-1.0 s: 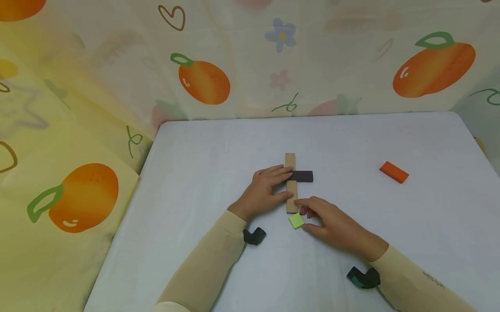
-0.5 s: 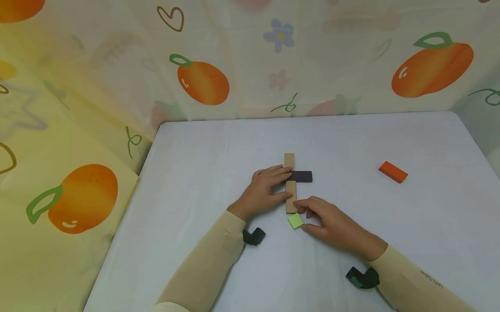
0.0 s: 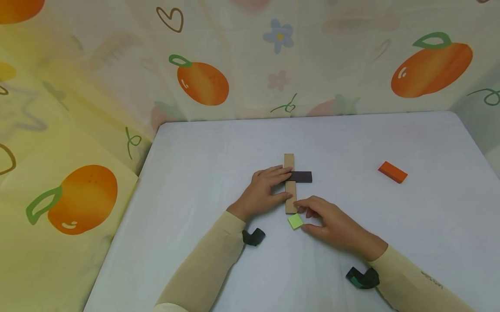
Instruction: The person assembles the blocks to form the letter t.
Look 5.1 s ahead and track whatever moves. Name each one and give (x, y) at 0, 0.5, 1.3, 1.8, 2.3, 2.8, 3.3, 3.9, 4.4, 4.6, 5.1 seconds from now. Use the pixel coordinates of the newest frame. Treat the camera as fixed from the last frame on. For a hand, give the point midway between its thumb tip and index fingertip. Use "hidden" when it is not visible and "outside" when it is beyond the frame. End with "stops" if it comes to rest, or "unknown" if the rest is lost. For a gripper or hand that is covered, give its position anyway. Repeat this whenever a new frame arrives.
orange rectangular block: (393, 172) (393, 172) (393, 172) (393, 172) (393, 172) (393, 172) (392, 172) (389, 173) (379, 174) (372, 177) (352, 191)
right hand: (293, 215) (303, 203) (353, 172) (373, 164) (393, 159) (396, 160) (382, 167) (382, 172) (372, 172) (364, 175) (343, 191)

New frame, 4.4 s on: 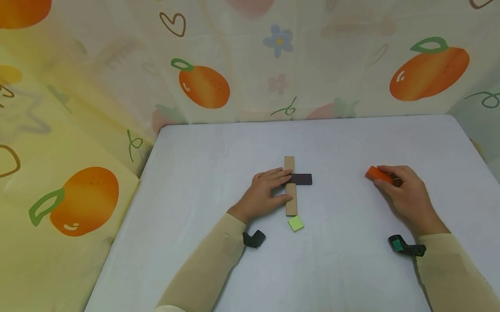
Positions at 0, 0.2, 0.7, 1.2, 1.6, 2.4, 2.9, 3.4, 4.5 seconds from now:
orange rectangular block: (379, 176) (372, 178) (352, 192) (340, 206) (329, 220) (319, 228) stops
right hand: (372, 174) (364, 177) (343, 193) (331, 208) (318, 221) (309, 229) stops

